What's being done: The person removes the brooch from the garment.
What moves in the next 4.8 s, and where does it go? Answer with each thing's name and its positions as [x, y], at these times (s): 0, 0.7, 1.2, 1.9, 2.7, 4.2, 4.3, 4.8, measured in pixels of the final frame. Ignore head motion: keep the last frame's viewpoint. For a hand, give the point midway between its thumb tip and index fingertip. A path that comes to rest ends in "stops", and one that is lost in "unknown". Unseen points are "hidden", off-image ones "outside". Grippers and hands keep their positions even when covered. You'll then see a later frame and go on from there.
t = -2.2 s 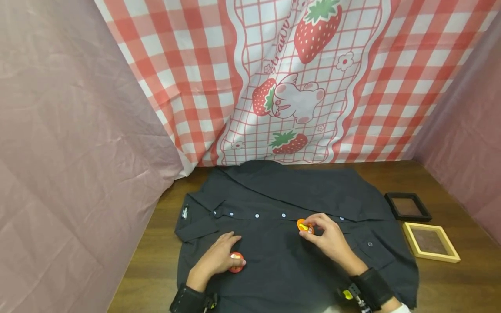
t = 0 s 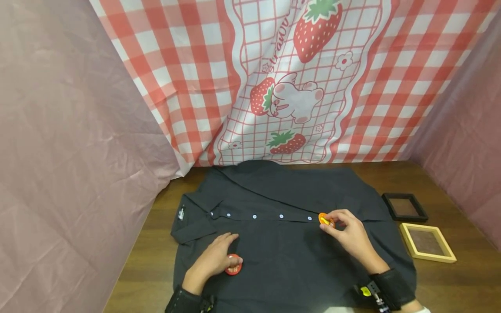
round orange brooch: [325, 219] [336, 217] [346, 215] [358, 212] [372, 207] [397, 205] [398, 205] [404, 206]
right hand: [326, 222] [338, 219] [348, 217] [359, 213] [373, 208] [395, 205] [396, 206] [403, 207]

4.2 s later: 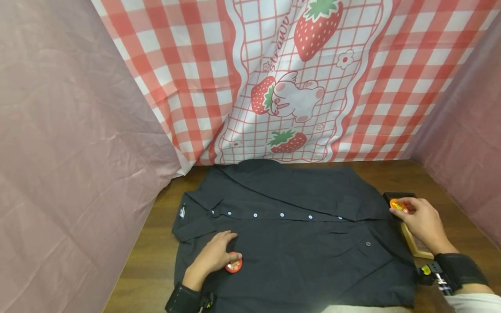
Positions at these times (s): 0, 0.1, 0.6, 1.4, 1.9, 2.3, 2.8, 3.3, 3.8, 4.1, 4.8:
right hand: [396, 204] [397, 205] [404, 206] [408, 205] [408, 209] [405, 209] [404, 207] [405, 206] [408, 210] stops

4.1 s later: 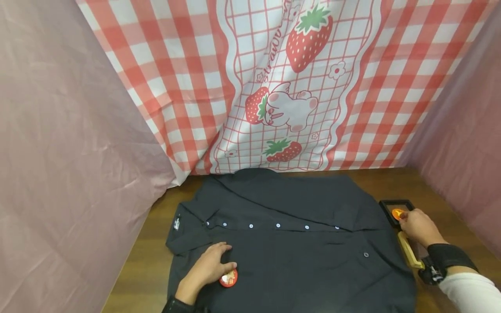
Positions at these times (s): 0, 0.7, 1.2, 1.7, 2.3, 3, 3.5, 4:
right hand: [405, 220] [405, 221] [403, 218] [400, 216] [398, 214] [391, 209] [389, 209] [386, 209]

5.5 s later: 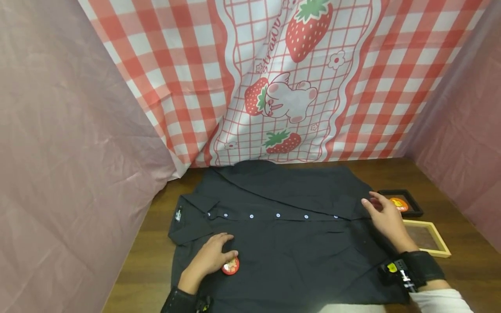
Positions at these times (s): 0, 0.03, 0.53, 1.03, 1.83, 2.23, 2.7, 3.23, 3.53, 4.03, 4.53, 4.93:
right hand: [370, 194] [370, 194] [364, 195] [360, 196] [354, 198] [353, 200] [348, 200] [340, 199] [336, 199] [329, 196] [322, 198] [316, 200]

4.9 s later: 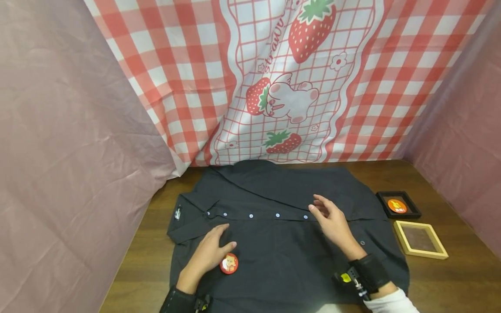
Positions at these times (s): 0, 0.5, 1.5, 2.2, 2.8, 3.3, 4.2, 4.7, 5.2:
right hand: [316, 200] [309, 202] [300, 202] [294, 205] [288, 209] [286, 212] [280, 218] [278, 221] [272, 226]

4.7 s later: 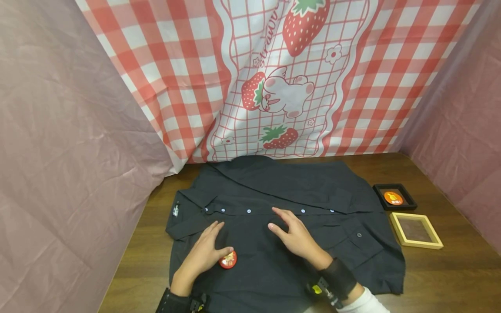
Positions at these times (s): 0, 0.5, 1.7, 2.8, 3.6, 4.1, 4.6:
right hand: [275, 216] [270, 220] [266, 225] [260, 230] [250, 242] [246, 245] [243, 248]

